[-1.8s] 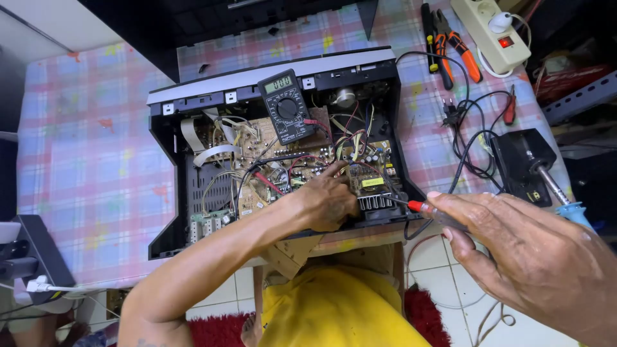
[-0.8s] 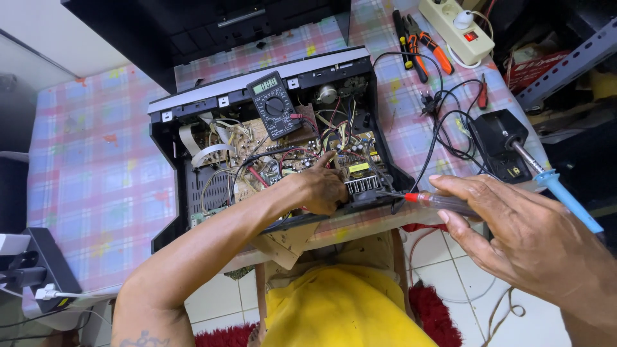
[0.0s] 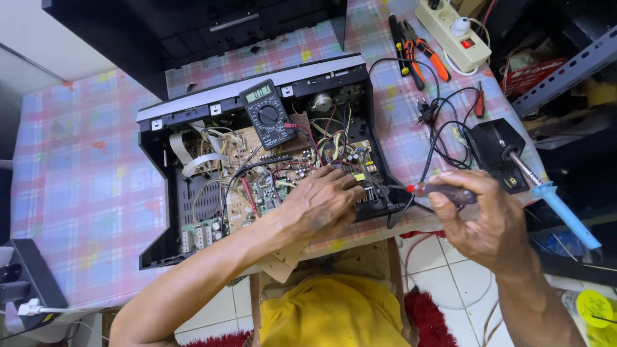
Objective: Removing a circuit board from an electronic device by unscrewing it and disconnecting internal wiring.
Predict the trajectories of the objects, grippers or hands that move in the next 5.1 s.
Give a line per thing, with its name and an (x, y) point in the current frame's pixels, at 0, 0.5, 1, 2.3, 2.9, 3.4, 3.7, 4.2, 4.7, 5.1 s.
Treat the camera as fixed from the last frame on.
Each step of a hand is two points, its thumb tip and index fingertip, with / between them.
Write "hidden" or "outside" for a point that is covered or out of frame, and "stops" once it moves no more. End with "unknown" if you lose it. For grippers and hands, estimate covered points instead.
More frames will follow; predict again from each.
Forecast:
clear-handled screwdriver with red collar: (436, 192) (440, 188) (435, 173) (453, 179) (432, 157) (413, 153) (410, 156) (413, 160) (413, 164) (414, 167)
left hand: (351, 211)/(352, 198) (359, 194)/(376, 176) (389, 155)/(384, 160) (373, 217)/(355, 203) (372, 229)/(348, 224) (367, 226)/(344, 221) (366, 230)/(342, 222) stops
right hand: (433, 199)/(449, 176) (442, 194)/(454, 181) (456, 176)/(457, 176) (484, 202)/(496, 201) (431, 155)/(423, 166) (407, 151)/(404, 164) (405, 152)/(402, 168) (407, 157)/(404, 172) (407, 160)/(405, 175) (408, 163)/(406, 177)

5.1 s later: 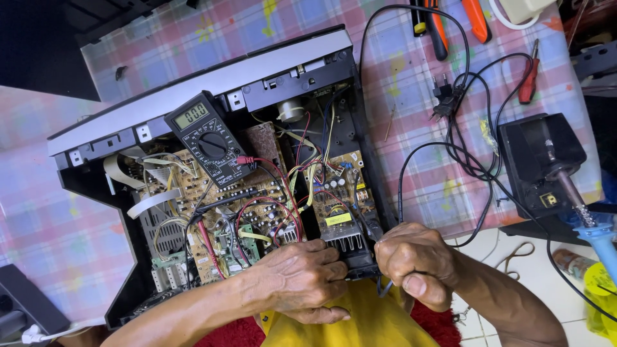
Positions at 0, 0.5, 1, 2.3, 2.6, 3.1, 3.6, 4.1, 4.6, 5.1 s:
clear-handled screwdriver with red collar: (413, 273) (410, 293) (380, 286) (367, 298) (367, 297) (378, 289) (375, 289) (388, 283) stops
left hand: (350, 316)/(325, 290) (351, 318)/(327, 288) (344, 326)/(324, 288) (312, 176)/(337, 156) (307, 169)/(337, 154) (309, 169)/(339, 154) (309, 174)/(338, 159) stops
right hand: (403, 275)/(400, 280) (406, 300)/(383, 306) (370, 310)/(362, 273) (377, 301)/(358, 298) (378, 306)/(353, 284) (369, 288)/(408, 271) (395, 297)/(360, 272) (387, 281)/(415, 267) (395, 303)/(376, 254) (382, 281)/(402, 259)

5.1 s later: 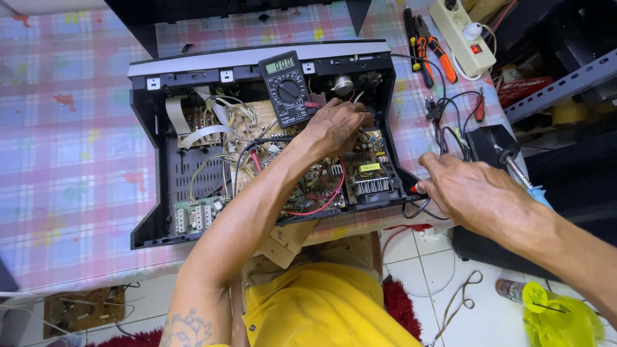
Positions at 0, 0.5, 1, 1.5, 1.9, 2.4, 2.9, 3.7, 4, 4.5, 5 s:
clear-handled screwdriver with red collar: (421, 188) (421, 186) (421, 185) (422, 183) (423, 183) (424, 183) (425, 184) (431, 181) (449, 174) (470, 158) (489, 103)
left hand: (348, 128)/(370, 122) (347, 130)/(368, 122) (347, 127)/(370, 122) (347, 128)/(370, 122) (348, 128)/(369, 125) (346, 128)/(369, 124) (348, 129)/(371, 124) (348, 129)/(370, 125) (347, 130)/(370, 126) (355, 129)/(379, 125) (419, 126)/(422, 116)
right hand: (420, 184)/(431, 173) (416, 193)/(436, 159) (434, 187)/(403, 167) (420, 187)/(420, 175) (430, 182)/(415, 165) (443, 192)/(414, 169) (426, 182)/(417, 169) (448, 191)/(413, 165) (465, 184)/(429, 149) (492, 168)/(458, 124) (502, 113)/(486, 61)

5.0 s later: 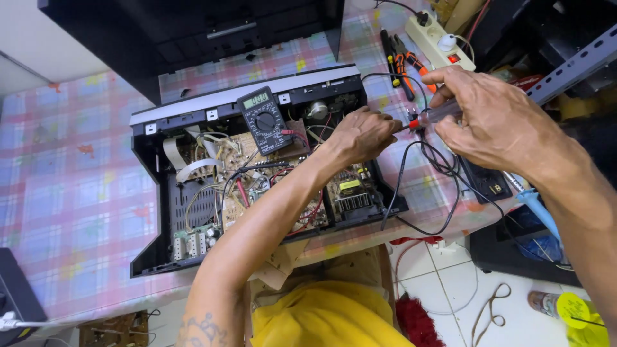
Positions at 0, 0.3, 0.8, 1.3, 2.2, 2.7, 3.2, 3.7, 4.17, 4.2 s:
clear-handled screwdriver with red collar: (436, 116) (478, 93) (565, 58) (560, 85) (505, 99) (435, 148) (476, 137) (571, 131) (607, 155) (607, 155)
left hand: (393, 141)/(395, 131) (394, 132)/(388, 128) (479, 177)/(472, 181) (494, 189)/(489, 196) (365, 115)/(361, 111) (348, 132)/(345, 132) (350, 127)/(350, 131) (451, 170)/(442, 177) (501, 205)/(482, 203) (502, 204)/(480, 204)
right hand: (448, 124)/(426, 78) (482, 103)/(471, 58) (569, 68)/(598, 12) (569, 97)/(589, 46) (499, 105)/(517, 63) (432, 148)/(437, 121) (473, 133)/(482, 108) (588, 128)/(615, 101) outside outside

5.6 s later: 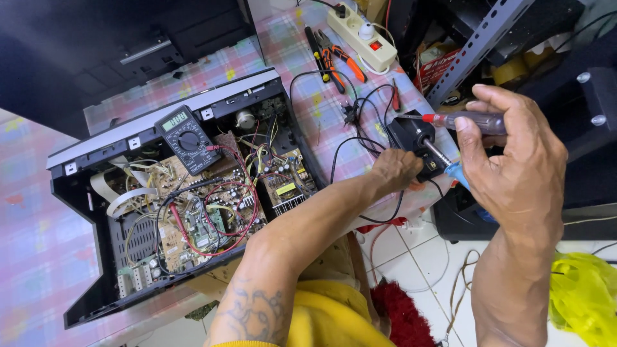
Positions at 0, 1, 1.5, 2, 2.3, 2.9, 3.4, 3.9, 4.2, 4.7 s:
clear-handled screwdriver with red collar: (453, 120) (454, 120) (464, 122) (434, 119) (336, 115) hidden hidden (296, 124) (309, 152) (318, 160)
left hand: (415, 181)/(409, 170) (403, 165)/(407, 165) (423, 154)/(426, 157) (290, 126)/(303, 118) (252, 178)/(245, 157) (258, 182)/(251, 159) (245, 177)/(251, 150) (245, 179)/(250, 148) (241, 176)/(250, 148) (233, 178)/(242, 142)
right hand: (464, 118)/(479, 90) (465, 118)/(476, 92) (473, 119)/(492, 94) (440, 121)/(469, 102) (327, 115)/(310, 98) (261, 139)/(283, 154) (268, 128)/(274, 144) (281, 136)/(278, 126) (289, 170)/(298, 159) (312, 170)/(313, 161)

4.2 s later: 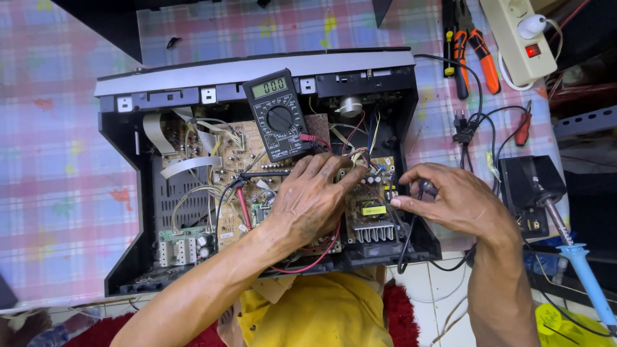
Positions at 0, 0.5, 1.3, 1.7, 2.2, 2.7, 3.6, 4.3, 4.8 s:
clear-handled screwdriver with red collar: (424, 188) (425, 195) (389, 216) (367, 226) (378, 226) (360, 221) (471, 221) (419, 194) (426, 195)
small circuit board with yellow transformer and heatsink: (372, 201) (372, 201) (372, 201) (372, 201) (372, 201) (372, 201) (372, 201) (372, 201) (373, 187)
left hand: (335, 191)/(362, 166) (326, 191)/(355, 156) (332, 180)/(351, 153) (338, 184)/(352, 156) (335, 176)/(350, 156) (338, 176)/(350, 153) (350, 187)/(348, 150) (362, 161)/(376, 148) (359, 144)/(361, 133)
right hand: (395, 204)/(402, 186) (414, 204)/(415, 190) (384, 242)/(394, 210) (342, 236)/(360, 220) (352, 237)/(371, 218) (334, 224)/(349, 214) (543, 243)/(544, 205) (403, 202)/(404, 194) (410, 197)/(411, 190)

